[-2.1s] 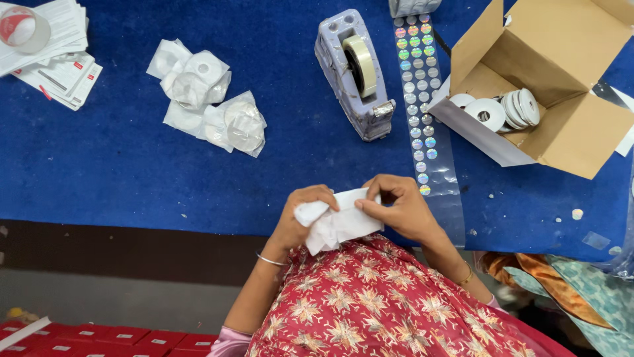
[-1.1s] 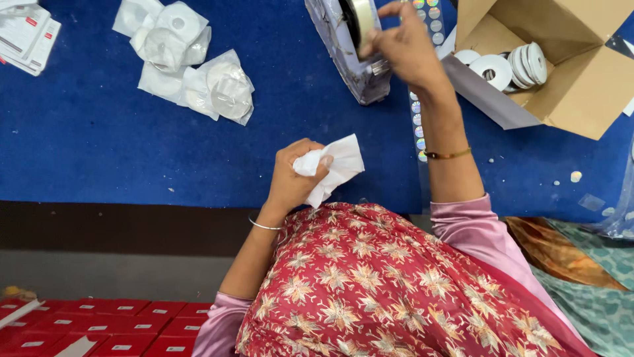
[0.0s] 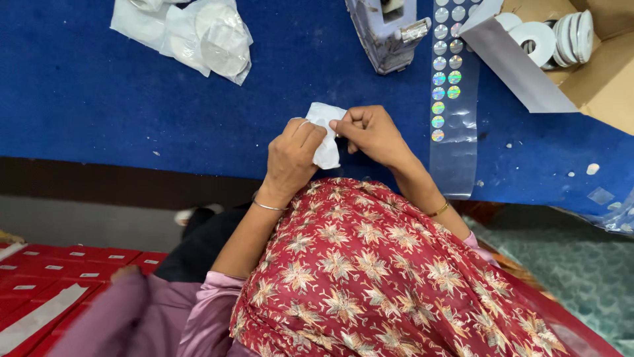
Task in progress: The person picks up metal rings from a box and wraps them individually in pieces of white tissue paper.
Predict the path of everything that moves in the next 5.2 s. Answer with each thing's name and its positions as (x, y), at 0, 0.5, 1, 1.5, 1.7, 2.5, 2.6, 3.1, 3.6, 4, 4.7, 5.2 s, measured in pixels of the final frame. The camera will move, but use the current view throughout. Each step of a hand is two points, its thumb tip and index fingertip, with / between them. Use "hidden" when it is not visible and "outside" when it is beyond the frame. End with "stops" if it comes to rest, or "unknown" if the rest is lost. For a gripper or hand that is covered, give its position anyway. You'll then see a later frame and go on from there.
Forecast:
bunch of white tissue papers: (325, 153) (307, 139) (290, 143) (258, 143) (272, 130) (287, 132) (285, 134) (289, 128) (303, 132) (302, 135) (308, 142) (295, 143)
tissue-wrapped metal ring: (327, 117) (319, 108) (315, 104) (305, 75) (301, 63) (284, 13) stops
white tissue paper sleeve: hidden hidden hidden hidden hidden (323, 108) (323, 110) (328, 108) (334, 90) (342, 110) (353, 117) (342, 112)
left hand: (326, 143)/(325, 131) (313, 128)/(314, 106) (303, 125)/(303, 113) (266, 127)/(263, 111) (281, 112)/(276, 92) (306, 124)/(307, 100) (303, 123)/(291, 126) (318, 125)/(309, 117) (327, 120)/(328, 119) (328, 125)/(319, 131) (328, 133)/(324, 134) (309, 121)/(302, 132)
right hand: (333, 123)/(339, 137) (322, 118)/(322, 124) (312, 125)/(315, 105) (300, 83)/(295, 41) (301, 130)/(294, 103) (340, 90)/(343, 91) (339, 91)/(340, 91) (343, 106)/(349, 102) (351, 98)/(361, 95) (360, 127)/(351, 108) (362, 130)/(351, 121) (427, 122)/(437, 75)

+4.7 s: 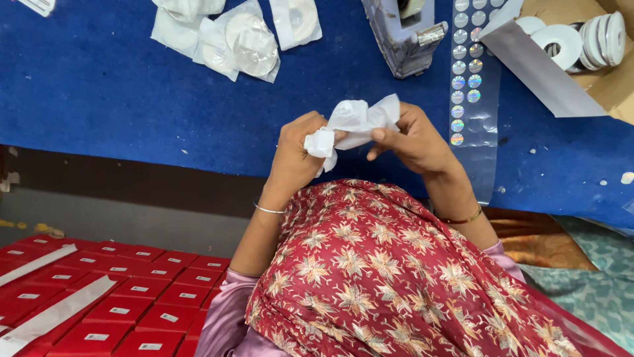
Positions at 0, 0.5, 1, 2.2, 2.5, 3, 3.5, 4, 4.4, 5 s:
bunch of white tissue papers: (320, 145) (308, 146) (309, 152) (314, 154) (323, 154) (310, 145) (340, 139) (340, 137) (342, 135) (344, 172)
white tissue paper sleeve: (365, 118) (354, 114) (352, 114) (363, 119) (367, 117) (385, 106) (368, 121) (361, 109) (359, 125) (377, 159)
left hand: (340, 135)/(336, 137) (321, 124)/(314, 135) (315, 128)/(322, 123) (333, 137)/(335, 126) (347, 151)/(349, 124) (338, 136)/(334, 113) (359, 132)/(358, 115) (352, 132)/(344, 122) (345, 128)/(341, 115) (349, 174)/(362, 158)
right hand: (374, 131)/(363, 122) (440, 120)/(449, 73) (547, 68)/(572, 31) (405, 135)/(405, 131) (411, 122)/(399, 110) (387, 119)/(395, 109) (370, 118)/(377, 108) (367, 119)/(369, 100) (372, 128)/(368, 122) (379, 166)/(390, 152)

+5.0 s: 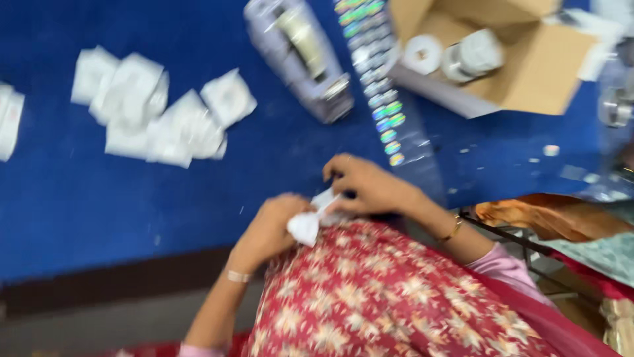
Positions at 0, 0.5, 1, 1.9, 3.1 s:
bunch of white tissue papers: (304, 228) (296, 190) (263, 190) (286, 202) (326, 215)
white tissue paper sleeve: (329, 206) (336, 200) (338, 199) (307, 189) (313, 167)
left hand: (309, 227)/(315, 210) (320, 180)/(316, 168) (295, 171)/(280, 130) (288, 203)/(286, 193) (318, 203)/(323, 175)
right hand: (333, 212)/(338, 196) (334, 198)/(339, 189) (338, 190)/(342, 183) (348, 72)/(353, 38) (325, 178)/(338, 184)

